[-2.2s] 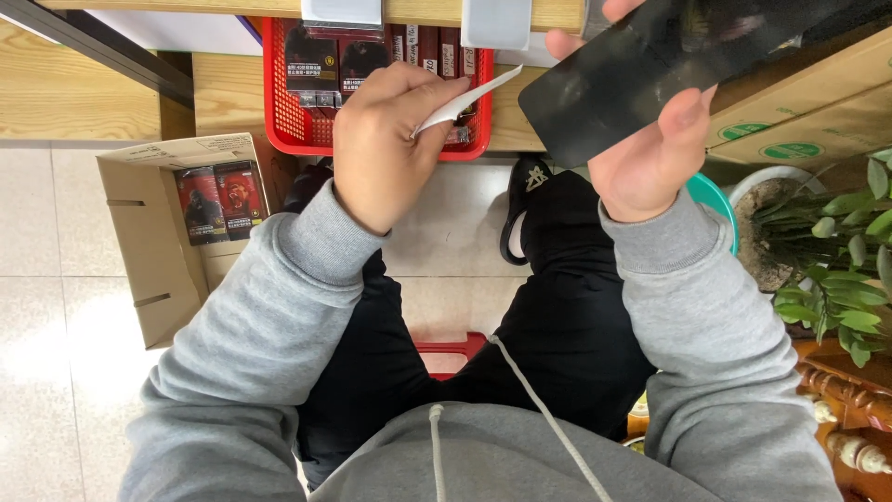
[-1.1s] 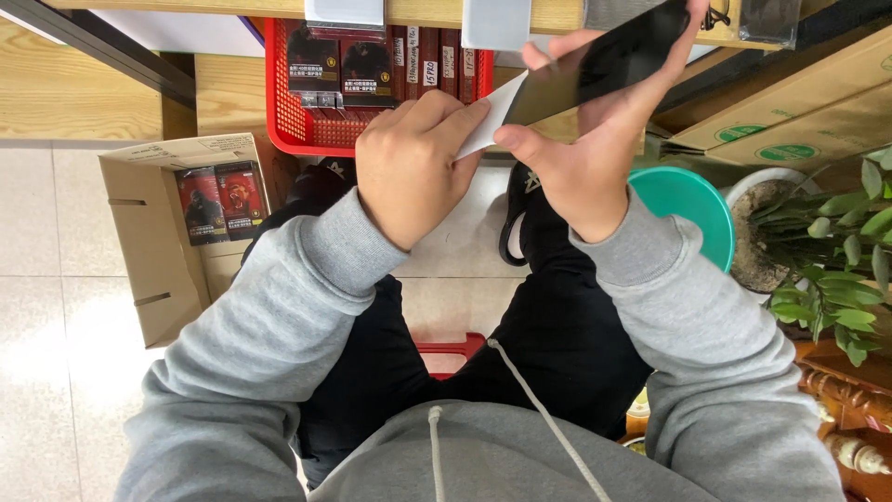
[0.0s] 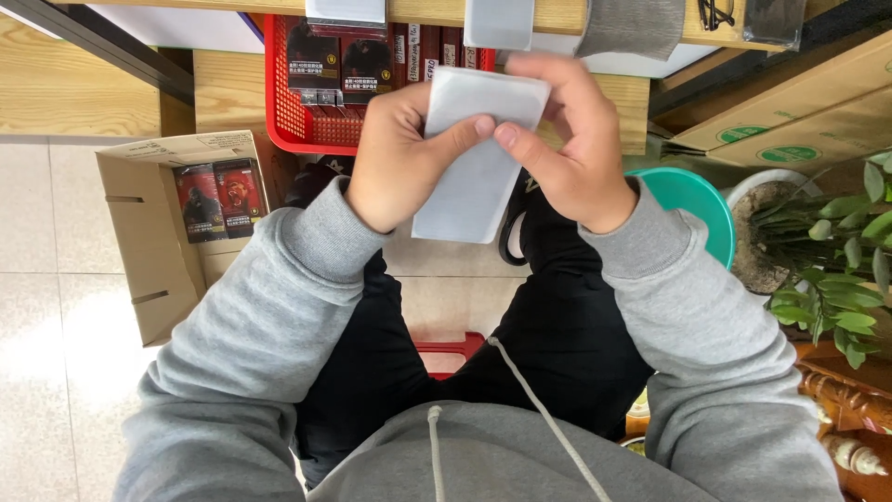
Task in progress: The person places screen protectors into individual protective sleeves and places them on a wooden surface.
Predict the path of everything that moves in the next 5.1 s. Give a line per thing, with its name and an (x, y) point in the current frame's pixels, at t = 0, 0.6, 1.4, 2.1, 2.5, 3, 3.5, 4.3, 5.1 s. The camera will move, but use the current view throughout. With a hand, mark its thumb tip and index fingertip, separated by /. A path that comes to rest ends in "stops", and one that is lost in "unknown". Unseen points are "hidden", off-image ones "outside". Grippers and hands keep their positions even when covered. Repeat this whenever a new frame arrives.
white protective sleeve: (472, 156) (434, 129) (505, 157) (487, 134) (446, 103) outside outside outside outside
white protective sleeve: (499, 21) (499, 21) (499, 21) (499, 21) (499, 21) (499, 21) (499, 21) (499, 21) outside
left hand: (491, 122)/(492, 102) (346, 22)/(346, 93) (497, 127)/(492, 107) (474, 98)/(489, 95) (388, 9)/(393, 37) outside outside (397, 2)/outside (497, 71)/(488, 31)
right hand: (502, 124)/(513, 65) (442, 217)/(456, 243) (545, 65)/(519, 86) (515, 91)/(503, 95) (446, 177)/(455, 208) (491, 54)/(497, 96) (511, 28)/(538, 54) (524, 28)/(536, 39) (524, 24)/(526, 30)

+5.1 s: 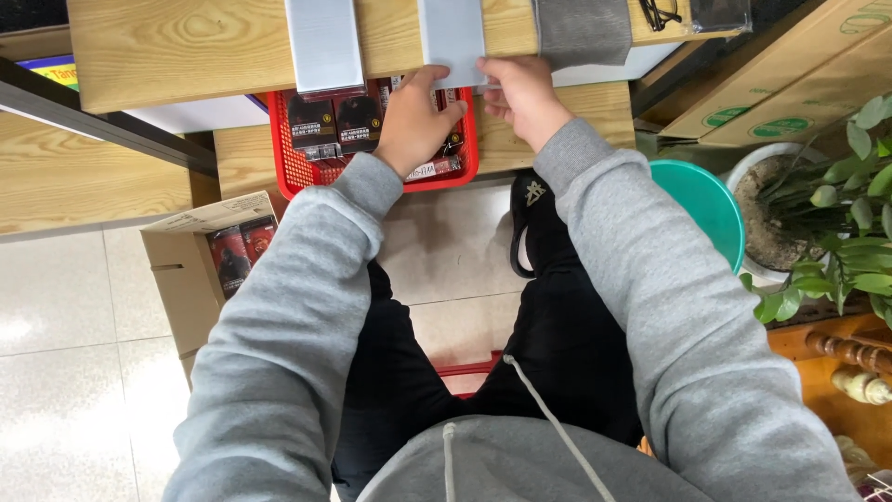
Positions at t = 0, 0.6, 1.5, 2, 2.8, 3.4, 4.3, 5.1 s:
white protective sleeve: (452, 31) (468, 27) (429, 91) (432, 119) (399, 137) (484, 236) (477, 239) (396, 200)
black glass screen protector: hidden hidden hidden (430, 24) (379, 21) (519, 116) (553, 107) (454, 199)
left hand: (460, 103)/(447, 70) (449, 91)/(435, 56) (376, 51)/(481, 57) (375, 90)/(482, 98) (382, 111)/(431, 89) (481, 216)/(546, 197) (482, 213)/(556, 221) (398, 134)/(500, 144)
right hand: (477, 59)/(482, 63) (482, 56)/(496, 51) (432, 177)/(429, 183) (432, 203)/(445, 216) (469, 126)/(470, 136) (586, 49)/(502, 32) (638, 2)/(551, 13) (498, 91)/(449, 74)

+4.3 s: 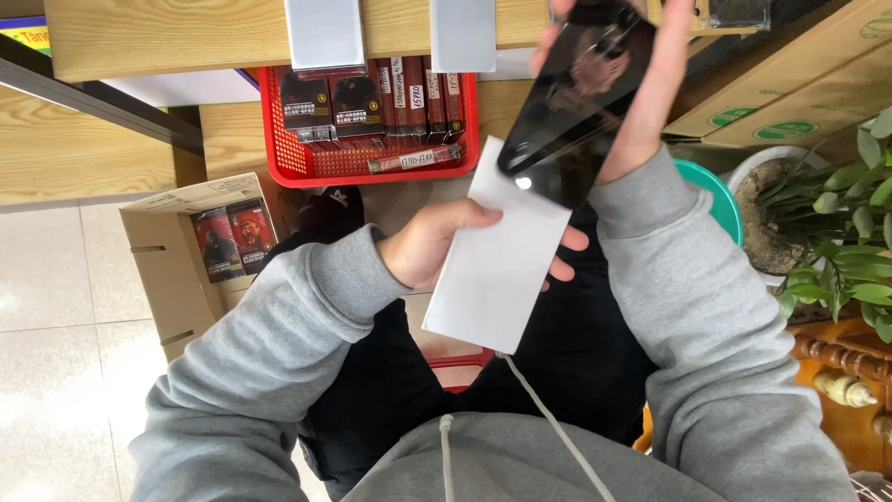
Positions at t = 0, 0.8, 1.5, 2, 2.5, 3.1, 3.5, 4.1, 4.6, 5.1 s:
white protective sleeve: (499, 251) (416, 203) (387, 188) (352, 188) (369, 201) (393, 200) (355, 189) (388, 209) (392, 209) (357, 196)
black glass screen protector: (576, 105) (465, 199) (430, 176) (386, 148) (411, 164) (442, 187) (396, 150) (434, 183) (440, 183) (397, 150)
left hand: (497, 217)/(572, 227) (409, 126)/(517, 142) (368, 106)/(433, 82) (315, 83)/(414, 77) (346, 96)/(422, 65) (397, 114)/(469, 123) (320, 84)/(429, 87) (380, 108)/(449, 90) (388, 111)/(481, 132) (323, 90)/(432, 93)
right hand: outside/(581, 1) (524, 86)/(467, 62) (469, 183)/(415, 112) (442, 309)/(371, 240) (451, 271)/(383, 205) (496, 162)/(451, 64) (435, 331)/(360, 265) (464, 206)/(405, 128) (492, 155)/(450, 59) (430, 326)/(361, 261)

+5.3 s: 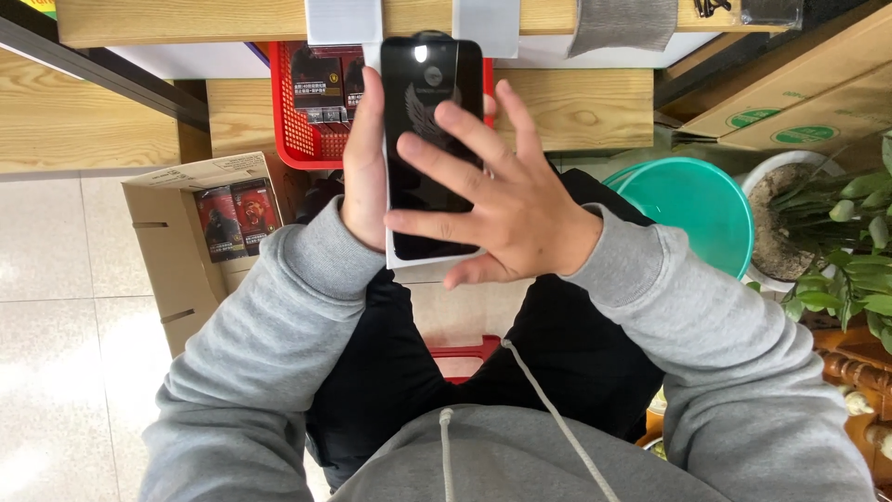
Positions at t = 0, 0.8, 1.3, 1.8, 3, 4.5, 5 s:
white protective sleeve: (387, 195) (418, 216) (428, 109) (395, 145) (329, 133) (396, 208) (396, 203)
black glass screen protector: (433, 146) (464, 185) (471, 173) (454, 147) (370, 104) (358, 109) (366, 108)
left hand: (365, 72)/(468, 86) (440, 109)/(463, 74) (442, 114)/(515, 138) (393, 91)/(494, 91) (289, 48)/(385, 15) (261, 55)/(324, 4) (265, 62)/(333, 8)
right hand: (452, 293)/(385, 218) (498, 189)/(451, 88) (508, 153)/(482, 51) (517, 140)/(509, 27) (490, 254)/(432, 145) (502, 262)/(441, 171) (503, 259)/(447, 167)

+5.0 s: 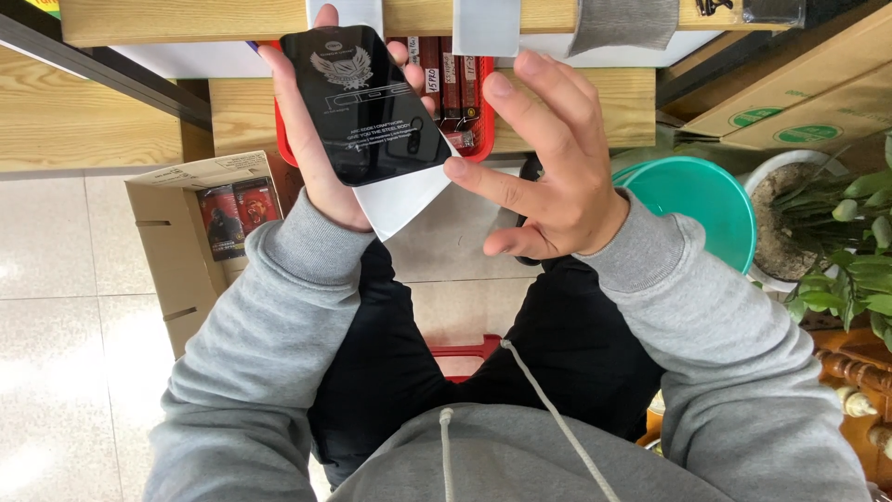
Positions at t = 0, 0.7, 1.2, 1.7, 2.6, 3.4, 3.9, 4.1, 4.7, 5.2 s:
white protective sleeve: (396, 201) (397, 175) (439, 183) (450, 163) (434, 142) (435, 144) (439, 154) (441, 157) (444, 131) (455, 92)
black glass screen protector: (365, 106) (414, 123) (474, 190) (480, 170) (547, 133) (555, 118) (559, 124) (560, 127) (557, 112) (576, 88)
left hand: (265, 60)/(333, 6) (339, 59)/(364, 17) (445, 136)/(467, 52) (508, 191)/(488, 71) (474, 144)/(420, 26) (460, 119)/(423, 29) (458, 117)/(430, 40) (451, 117)/(440, 46) (431, 93)/(449, 118) (437, 31)/(443, 69)
right hand: (501, 256)/(446, 165) (492, 284)/(427, 210) (504, 227)/(443, 144) (517, 170)/(477, 87) (636, 45)/(502, 37) (640, 64)/(524, 23) (648, 44)/(511, 65) (645, 46)/(513, 63) (645, 42)/(507, 51) outside/(519, 45)

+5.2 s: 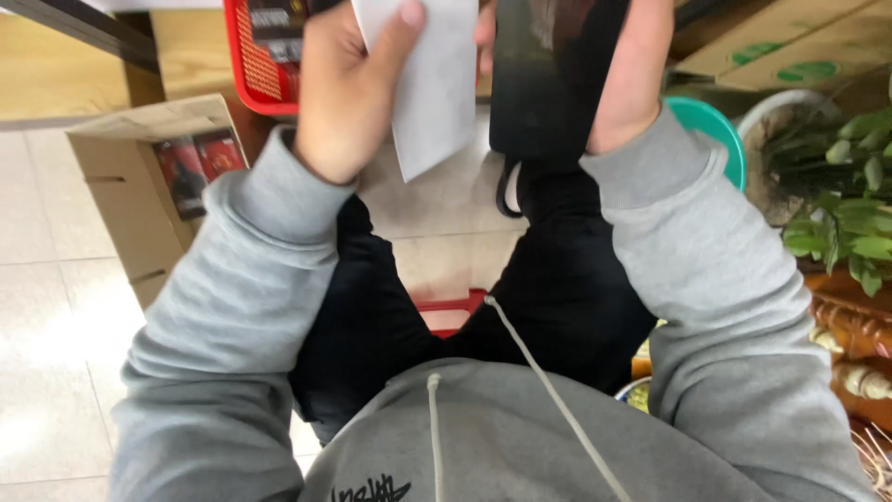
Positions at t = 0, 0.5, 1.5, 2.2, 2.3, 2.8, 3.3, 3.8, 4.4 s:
white protective sleeve: (431, 72) (440, 23) (458, 47) (459, 94) (458, 101) (449, 102) (426, 86) (438, 42) (487, 101)
black glass screen protector: (552, 63) (598, 10) outside outside (488, 5) hidden hidden hidden hidden
left hand: (409, 8)/(418, 49) outside/(430, 26) (443, 43)/(448, 41) (475, 57)/(456, 86) (473, 60)/(465, 80) (467, 62)/(472, 51) (401, 2)/(415, 32) (398, 11)/(417, 50) (469, 85)/(465, 105)
right hand: outside/(492, 21) outside outside (506, 33)/outside (493, 45)/outside (475, 61)/(482, 23) (430, 174)/(420, 152) (437, 138)/(417, 132) (553, 14)/(554, 73)

